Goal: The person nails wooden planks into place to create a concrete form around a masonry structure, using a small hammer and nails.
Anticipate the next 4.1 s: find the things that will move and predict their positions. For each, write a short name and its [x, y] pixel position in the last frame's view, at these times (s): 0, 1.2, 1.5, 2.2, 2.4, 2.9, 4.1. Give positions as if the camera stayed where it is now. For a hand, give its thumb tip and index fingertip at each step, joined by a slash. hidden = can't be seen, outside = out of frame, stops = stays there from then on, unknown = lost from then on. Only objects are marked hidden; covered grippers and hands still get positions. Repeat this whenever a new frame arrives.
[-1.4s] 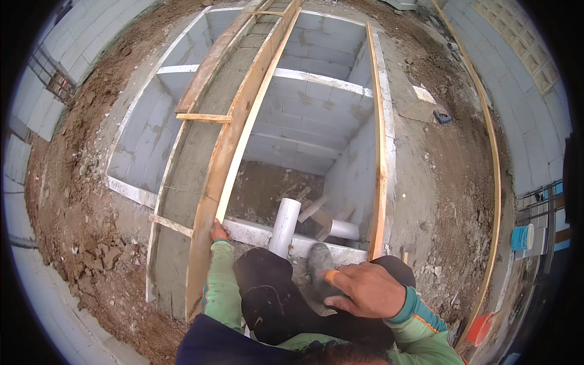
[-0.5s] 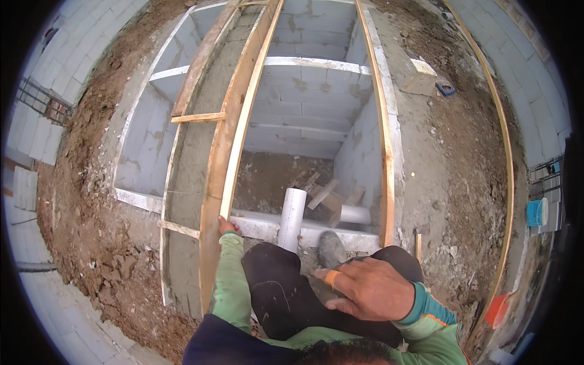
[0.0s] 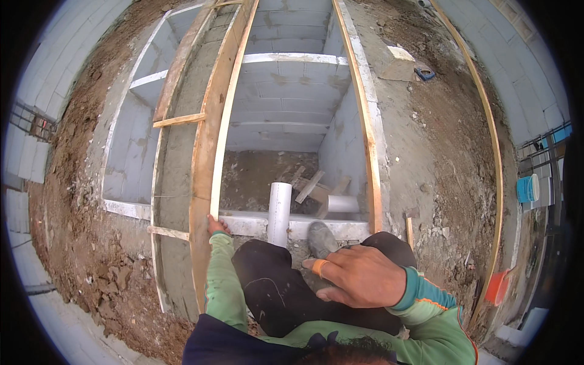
long narrow pale wooden plank: [229, 99] [222, 111] [219, 116] [221, 117] [219, 119] [221, 118] [219, 129]

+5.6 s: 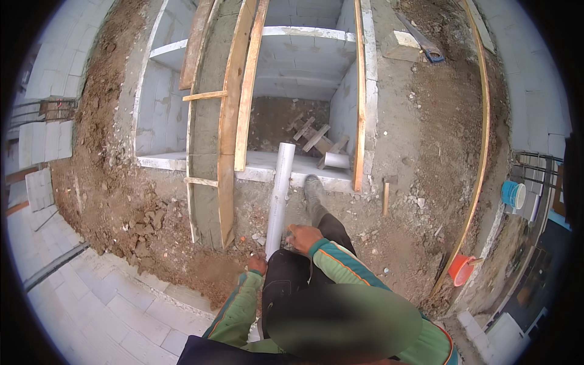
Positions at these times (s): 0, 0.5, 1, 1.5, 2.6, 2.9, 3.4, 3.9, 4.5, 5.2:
left hand: [263, 258]/[263, 254] [236, 296]/[235, 295] [290, 273]/[292, 266] [361, 254]/[360, 247] [409, 95]/[408, 96] [434, 108]/[434, 109] [453, 65]/[453, 69] [413, 2]/[414, 8] [469, 43]/[464, 46] unknown
right hand: [289, 241]/[292, 230] [373, 272]/[375, 264] [412, 273]/[408, 271] [453, 253]/[450, 253] [499, 131]/[495, 131] [498, 112]/[494, 110] [488, 47]/[488, 50] outside outside outside

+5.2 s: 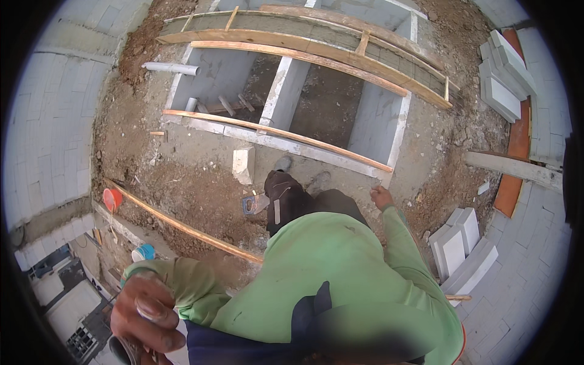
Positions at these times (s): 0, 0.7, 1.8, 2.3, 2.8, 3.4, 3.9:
left hand: [175, 355]/[186, 350] outside outside [202, 310]/[184, 278] [267, 221]/[270, 230] [272, 217]/[276, 223] [271, 237]/[273, 236]
right hand: [375, 195]/[377, 191] [365, 212]/[367, 210] [365, 205]/[368, 202] [367, 208]/[367, 204] [378, 210]/[379, 208] [381, 202]/[381, 199] [378, 197]/[378, 194]

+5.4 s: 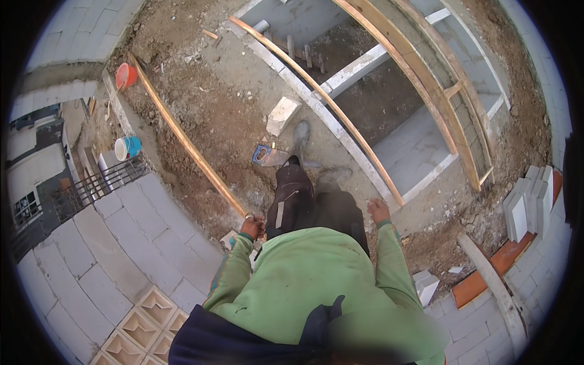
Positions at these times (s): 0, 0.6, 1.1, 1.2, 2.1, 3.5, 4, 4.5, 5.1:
left hand: [260, 223]/[263, 217] [262, 222]/[265, 218] [263, 219]/[266, 217] [262, 219]/[266, 218] [265, 235]/[264, 228] [229, 161]/[232, 161] [217, 168]/[215, 168] [206, 100]/[200, 104] [227, 49]/[222, 47]
right hand: [370, 203]/[370, 198] [367, 209]/[367, 204] [368, 211]/[369, 207] [368, 211]/[368, 207] [369, 204]/[370, 200] [358, 165]/[358, 164] [358, 112]/[358, 111] [303, 128]/[312, 133] [252, 115]/[263, 119]

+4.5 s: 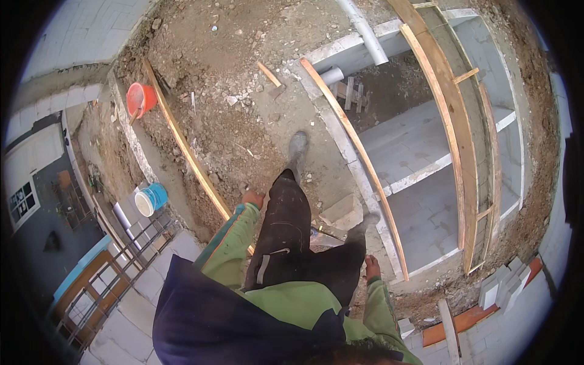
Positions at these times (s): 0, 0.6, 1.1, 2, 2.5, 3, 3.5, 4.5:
small hatchet-style hammer with wooden handle: [271, 77] [271, 76] [273, 88] [411, 287] [349, 301] [365, 300] [417, 286] [363, 198]
left hand: [266, 192]/[256, 189] [286, 98]/[279, 91] [275, 109]/[277, 101] [323, 226]/[321, 212] [263, 169]/[265, 166] [373, 342]/[402, 313] outside [149, 148]/[152, 143]
right hand: [368, 257]/[371, 255] [328, 244]/[335, 244] [327, 239]/[336, 240] [390, 274]/[396, 265] [338, 284]/[335, 284] [353, 283]/[348, 281] [402, 271]/[398, 272] [348, 198]/[344, 203]

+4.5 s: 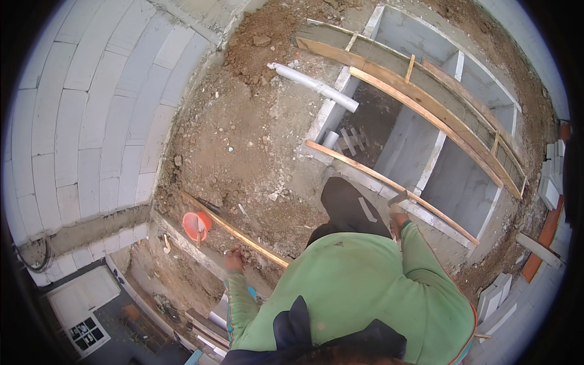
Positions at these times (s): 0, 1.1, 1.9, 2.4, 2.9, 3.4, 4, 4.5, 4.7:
small hatchet-style hammer with wooden handle: [396, 204] [295, 128] [330, 46] [328, 55] [328, 48] [328, 48] [328, 48] [328, 48] [325, 56]
long narrow pale wooden plank: [436, 121] [436, 121] [436, 121] [436, 121] [377, 95] [352, 37] stops
small grey stone chip: hidden hidden hidden [312, 44] [312, 44] [309, 51] [345, 38] stops
bunch of metal nails: hidden [211, 99] [301, 53] [343, 39] [345, 29] [347, 30] [348, 32] stops
left hand: [240, 251]/[241, 247] [200, 108]/[213, 101] [286, 15]/[289, 15] [356, 34]/[357, 36] [360, 22]/[360, 24] [365, 29]/[363, 30] stops
right hand: [391, 214]/[390, 218] [305, 178]/[308, 181] [314, 90]/[317, 95] [319, 80]/[324, 82] [359, 83]/[360, 88] [299, 68]/[303, 67] [343, 64]/[347, 70] [323, 72]/[328, 74] [313, 84]/[320, 84]

